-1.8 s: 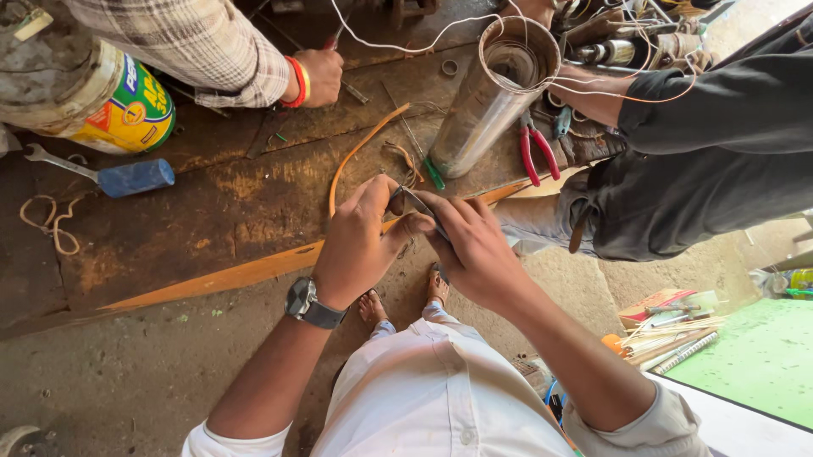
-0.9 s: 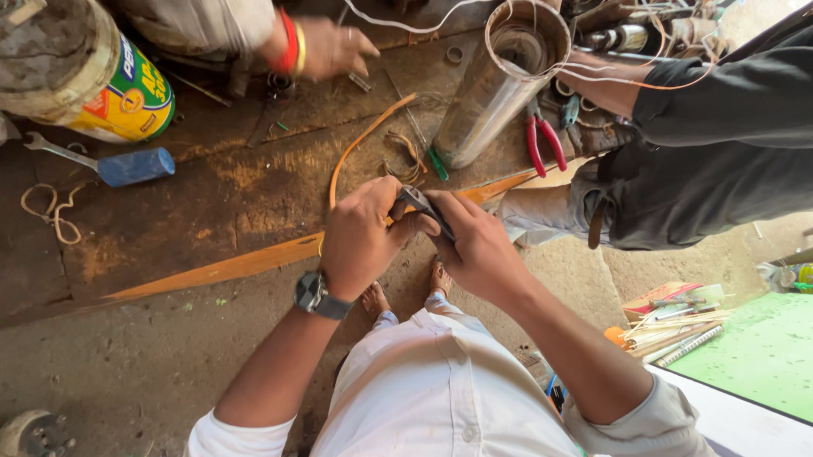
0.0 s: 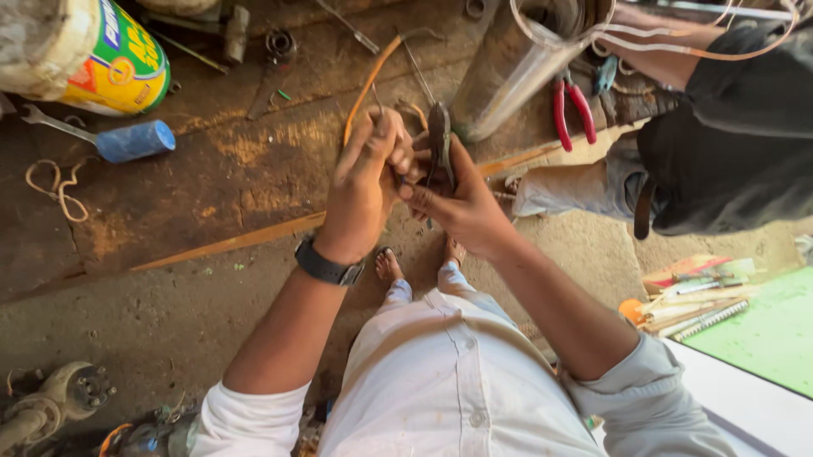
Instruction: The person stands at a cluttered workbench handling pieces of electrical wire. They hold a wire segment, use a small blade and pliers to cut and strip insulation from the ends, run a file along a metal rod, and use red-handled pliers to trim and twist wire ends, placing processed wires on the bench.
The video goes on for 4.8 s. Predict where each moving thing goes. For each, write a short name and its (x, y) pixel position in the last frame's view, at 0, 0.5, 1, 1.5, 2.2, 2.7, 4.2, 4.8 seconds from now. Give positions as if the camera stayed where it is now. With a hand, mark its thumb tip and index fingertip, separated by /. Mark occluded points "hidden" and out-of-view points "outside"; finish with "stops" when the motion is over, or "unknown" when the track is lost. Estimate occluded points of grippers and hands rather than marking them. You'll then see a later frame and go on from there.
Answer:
orange three-core cable: (348, 132) (353, 159) (349, 140) (339, 159) (331, 182) (333, 178) (336, 181) (358, 154)
dark metal cutting pliers: (440, 152) (456, 150) (446, 164) (485, 174) (465, 190) (460, 194) (444, 207) (476, 170)
left hand: (384, 118)/(395, 134) (395, 213)/(381, 181) (393, 178)/(387, 165) (398, 155)/(402, 159) (427, 191)/(421, 176) (421, 185)/(416, 182) (429, 202)/(414, 194) (434, 164)/(399, 177)
right hand: (411, 191)/(417, 150) (430, 169)/(426, 167) (418, 192)/(418, 177) (476, 194)/(472, 192) (458, 204)/(468, 196) (446, 208)/(459, 191) (444, 219)/(442, 188) (444, 213)/(441, 154)

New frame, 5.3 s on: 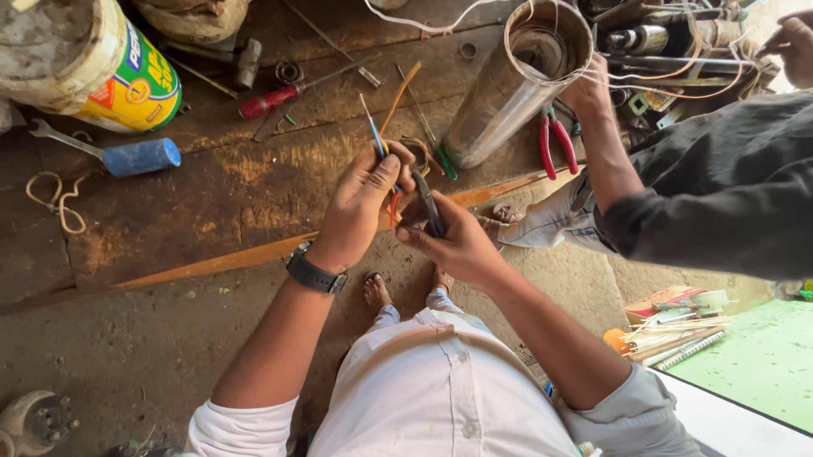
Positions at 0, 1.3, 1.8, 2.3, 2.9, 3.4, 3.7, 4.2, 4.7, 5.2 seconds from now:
orange three-core cable: (381, 132) (368, 170) (372, 165) (372, 170) (375, 152) (373, 164) (368, 166) (362, 159) (380, 118) (370, 150)
dark metal cutting pliers: (428, 203) (496, 172) (451, 213) (452, 203) (457, 209) (449, 212) (449, 207) (442, 198) (496, 184) (553, 169)
left hand: (390, 161)/(406, 166) (415, 183)/(425, 191) (414, 169)/(414, 174) (424, 183)/(421, 181) (420, 190)/(405, 186) (434, 198)/(417, 191) (455, 221)/(425, 191) (454, 204)/(407, 193) (400, 149)/(377, 149) (275, 134)/(294, 139)
right hand: (401, 234)/(404, 211) (479, 200)/(478, 160) (451, 240)/(443, 198) (444, 217)/(447, 209) (458, 230)/(451, 224) (441, 226)/(445, 199) (441, 226)/(439, 192) (433, 233)/(425, 180) (489, 215)/(482, 171) (554, 186)/(552, 150)

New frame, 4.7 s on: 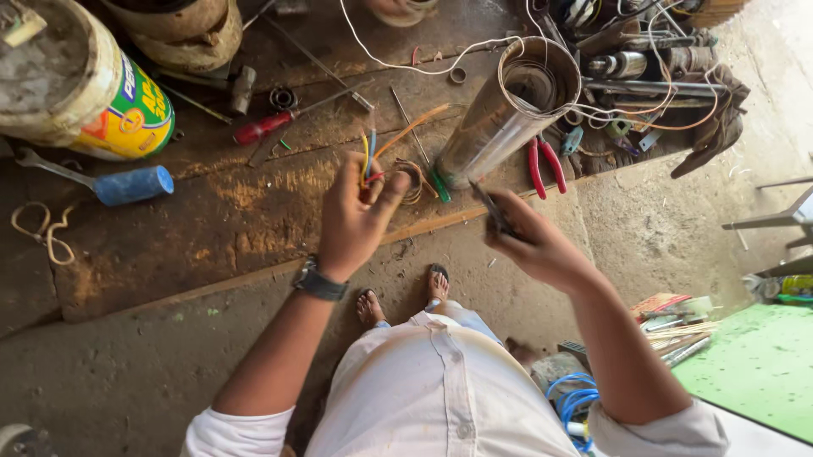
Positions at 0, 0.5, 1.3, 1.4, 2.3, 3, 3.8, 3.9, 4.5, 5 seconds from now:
orange three-core cable: (380, 151) (368, 179) (316, 239) (335, 222) (348, 233) (307, 225) (373, 177) (397, 168) (493, 167) (512, 165)
dark metal cutting pliers: (492, 209) (544, 191) hidden hidden hidden hidden hidden hidden hidden hidden
pair of white lead wires with copper ends: (633, 117) (633, 117) (633, 117) (633, 117) (633, 117) (633, 117) (628, 115) (616, 118) (561, 153) (558, 165)
left hand: (400, 181)/(376, 180) (275, 168)/(293, 171) (201, 365)/(216, 338) (318, 269)/(328, 266) (487, 205)/(483, 191) (470, 199)/(459, 173) (500, 150)/(488, 142) (531, 151)/(508, 142) (621, 126)/(594, 128) (625, 126)/(602, 126)
right hand: (486, 240)/(478, 198) (545, 207)/(542, 172) (522, 169)/(516, 136) (524, 171)/(518, 144) (529, 194)/(506, 174) (513, 202)/(510, 188) (673, 118)/(676, 97) (666, 109)/(664, 86) (619, 153)/(601, 141) (609, 163)/(598, 155)

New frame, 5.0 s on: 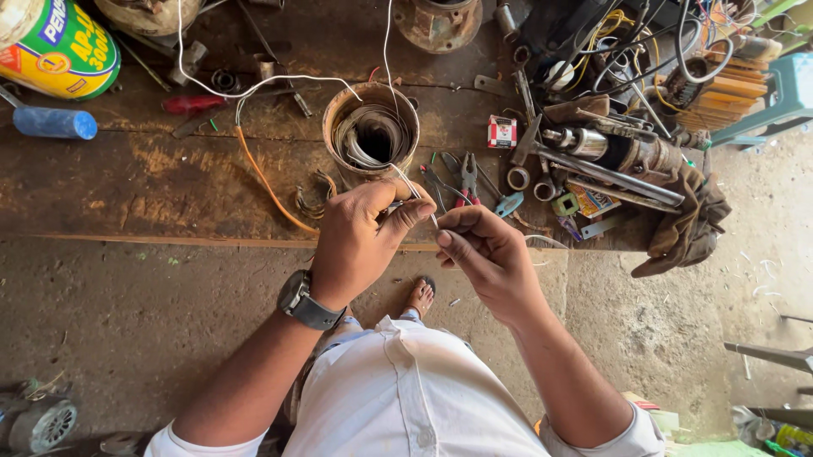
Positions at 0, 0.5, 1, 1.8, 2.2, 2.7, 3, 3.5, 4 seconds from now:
orange three-core cable: (282, 209) (272, 211) (270, 219) (258, 233) (257, 236) (250, 237) (248, 233) (253, 229) (257, 229)
pair of white lead wires with copper ends: (436, 225) (443, 227) (445, 229) (450, 218) (456, 216) (451, 204) stops
left hand: (432, 205)/(418, 198) (415, 243)/(405, 221) (421, 242)/(412, 227) (422, 238)/(416, 230) (427, 237)/(422, 232) (423, 231)/(411, 215) (418, 231)/(409, 222) (421, 237)/(408, 226) (426, 232)/(411, 220)
right hand: (446, 239)/(443, 227) (443, 240)/(438, 231) (444, 246)/(441, 233) (435, 255)/(452, 230) (439, 247)/(429, 232) (436, 225)/(446, 222) (439, 206)/(438, 224) (440, 234)/(431, 218) (455, 222)/(455, 204)

